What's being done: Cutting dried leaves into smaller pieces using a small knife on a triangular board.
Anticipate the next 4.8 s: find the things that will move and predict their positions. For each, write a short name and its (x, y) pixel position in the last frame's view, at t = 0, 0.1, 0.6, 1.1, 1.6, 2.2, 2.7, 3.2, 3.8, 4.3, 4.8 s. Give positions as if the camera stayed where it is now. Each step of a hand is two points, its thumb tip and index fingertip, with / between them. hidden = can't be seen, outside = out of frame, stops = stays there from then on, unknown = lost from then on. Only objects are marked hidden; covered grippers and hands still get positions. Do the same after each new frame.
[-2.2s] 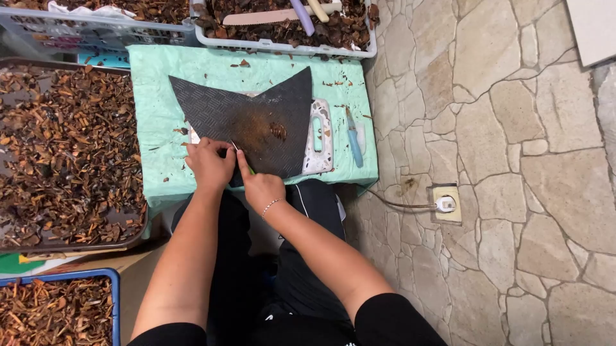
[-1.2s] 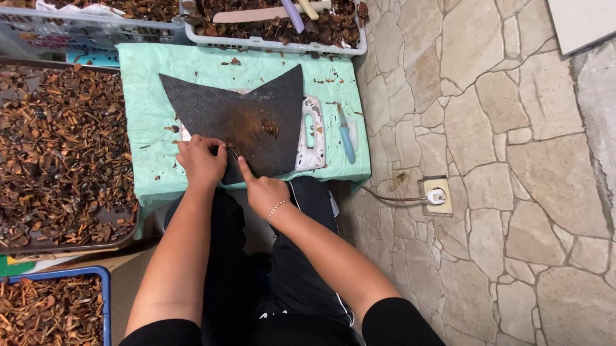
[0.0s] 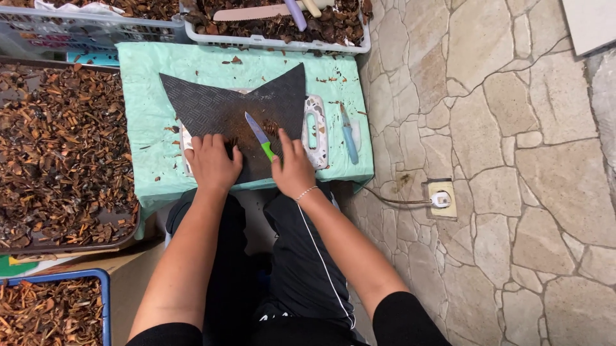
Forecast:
brown dried leaf bundle: (231, 143) (232, 144) (236, 142) (238, 142) (238, 141) (119, 230) hidden hidden hidden hidden hidden
left hand: (236, 150)/(225, 146) (237, 151)/(227, 145) (239, 148)/(232, 140) (237, 148)/(232, 142) (237, 146)/(235, 138) (130, 206)/(116, 196) unknown
right hand: (277, 160)/(281, 131) (286, 160)/(292, 133) (288, 163)/(292, 140) (287, 163)/(291, 142) (287, 162)/(291, 142) (289, 160)/(293, 143) (290, 158)/(294, 143) (297, 157)/(301, 143) stops

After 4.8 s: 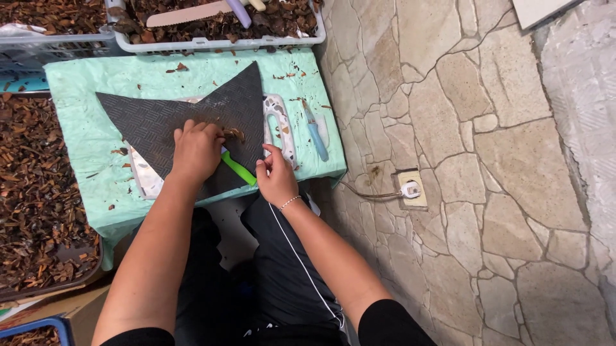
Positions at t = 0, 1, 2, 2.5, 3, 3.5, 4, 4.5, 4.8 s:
small knife with green handle: (226, 156) (223, 155) (212, 174) (211, 174) (212, 175) (213, 172) (207, 172) (207, 169) (212, 176)
brown dried leaf bundle: (223, 136) (192, 160) (195, 152) stops
left hand: (221, 141)/(218, 138) (189, 166)/(190, 162) (189, 172)/(194, 159) stops
right hand: (260, 163)/(262, 147) (238, 180)/(230, 161) (225, 192)/(217, 170) (225, 192)/(215, 170) (225, 193)/(214, 171) (226, 188)/(215, 170) (217, 190)/(209, 172) (220, 190)/(211, 170) (223, 192)/(218, 176)

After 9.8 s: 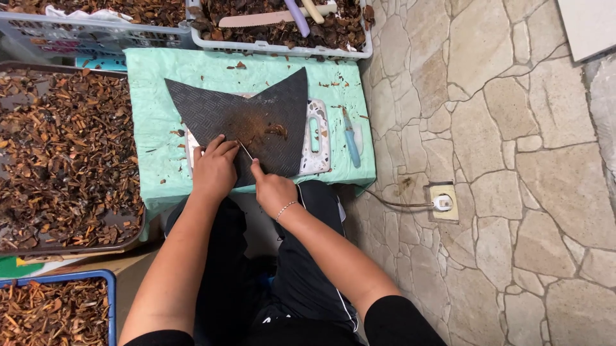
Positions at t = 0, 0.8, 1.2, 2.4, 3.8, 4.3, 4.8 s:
small knife with green handle: (253, 161) (253, 157) (259, 169) (270, 147) (286, 156) stops
brown dried leaf bundle: (240, 144) (239, 143) (240, 145) (242, 144) (92, 264) hidden hidden
left hand: (230, 160)/(238, 149) (230, 161)/(238, 150) (230, 161)/(237, 149) (229, 156)/(239, 143) (101, 239)/(101, 233) unknown
right hand: (260, 183)/(254, 163) (260, 177)/(256, 160) (266, 184)/(263, 169) (279, 166)/(270, 147) (299, 164)/(299, 150) stops

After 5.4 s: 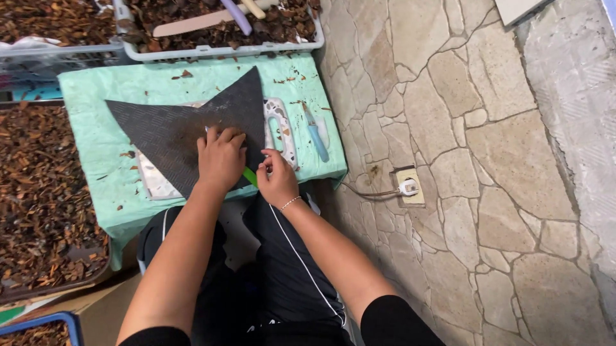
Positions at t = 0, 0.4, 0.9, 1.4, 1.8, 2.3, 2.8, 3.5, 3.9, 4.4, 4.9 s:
small knife with green handle: (245, 170) (245, 170) (227, 157) (225, 159) (212, 171) (200, 172) (201, 171) stops
left hand: (242, 152)/(241, 140) (242, 137)/(243, 134) (191, 162)/(191, 157) (192, 167)/(187, 160) (195, 167)/(188, 158) (196, 165)/(190, 158) (198, 166)/(195, 163) stops
right hand: (262, 166)/(261, 154) (261, 165)/(260, 154) (248, 173)/(244, 164) (241, 177)/(235, 161) (232, 184)/(225, 165) (225, 190)/(213, 169) (226, 190)/(213, 167) (222, 190)/(211, 165) (224, 188)/(212, 164) (224, 192)/(210, 168) (220, 189)/(207, 163)

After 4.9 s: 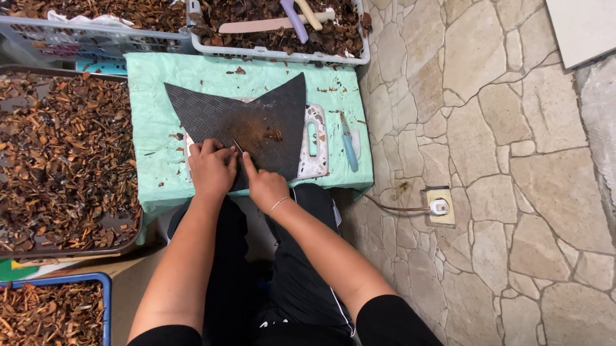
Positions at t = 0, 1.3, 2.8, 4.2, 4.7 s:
small knife with green handle: (245, 157) (242, 160) (267, 152) stops
left hand: (234, 155)/(232, 154) (232, 156)/(231, 155) (233, 155)/(232, 154) (188, 185)/(190, 184) unknown
right hand: (253, 181)/(245, 154) (251, 182)/(240, 156) (275, 173)/(271, 148) (291, 175)/(292, 159) (289, 174)/(289, 159)

